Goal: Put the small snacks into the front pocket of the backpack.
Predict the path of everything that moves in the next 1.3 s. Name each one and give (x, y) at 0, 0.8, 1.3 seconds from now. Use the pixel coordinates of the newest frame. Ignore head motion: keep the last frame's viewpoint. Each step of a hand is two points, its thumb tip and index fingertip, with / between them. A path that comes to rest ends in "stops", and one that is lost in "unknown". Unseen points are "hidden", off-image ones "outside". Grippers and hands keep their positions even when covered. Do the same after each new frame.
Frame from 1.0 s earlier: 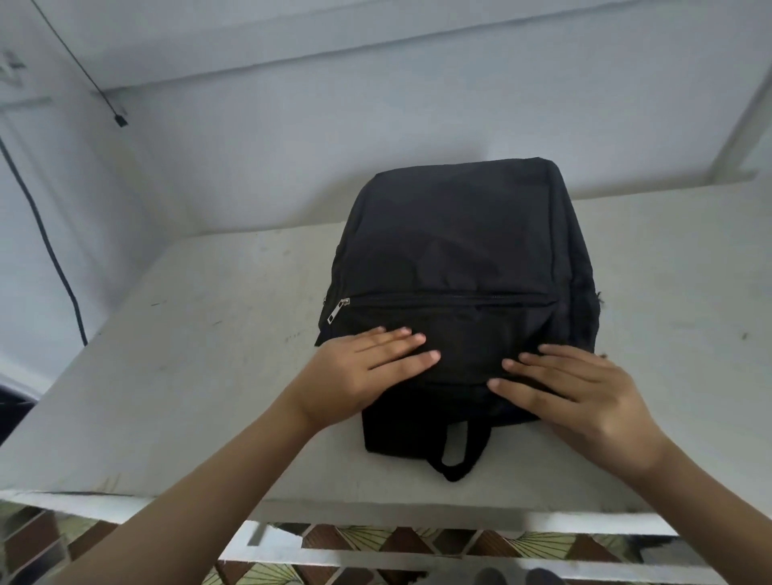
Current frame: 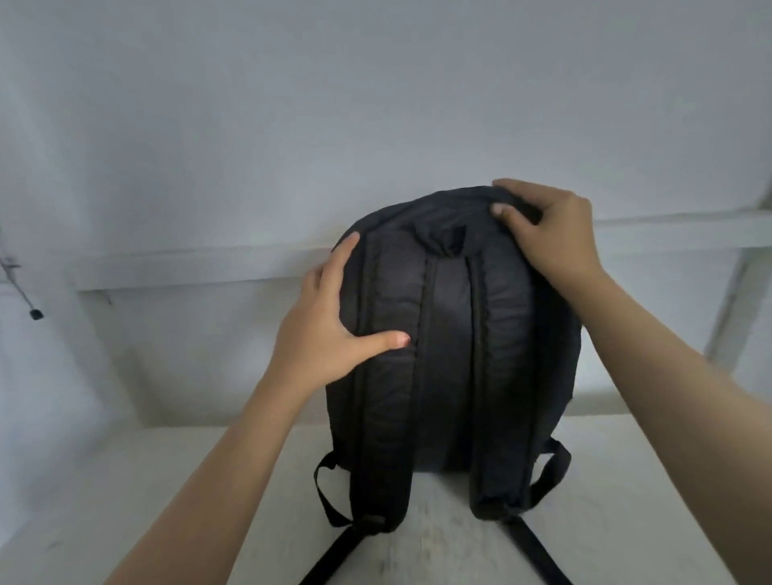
black backpack: (452, 344) (436, 327) (429, 340)
left hand: (415, 342)/(360, 228) (384, 341)/(323, 288) (394, 341)/(362, 269)
right hand: (496, 202)/(494, 180) (491, 332)/(550, 268) (466, 323)/(500, 265)

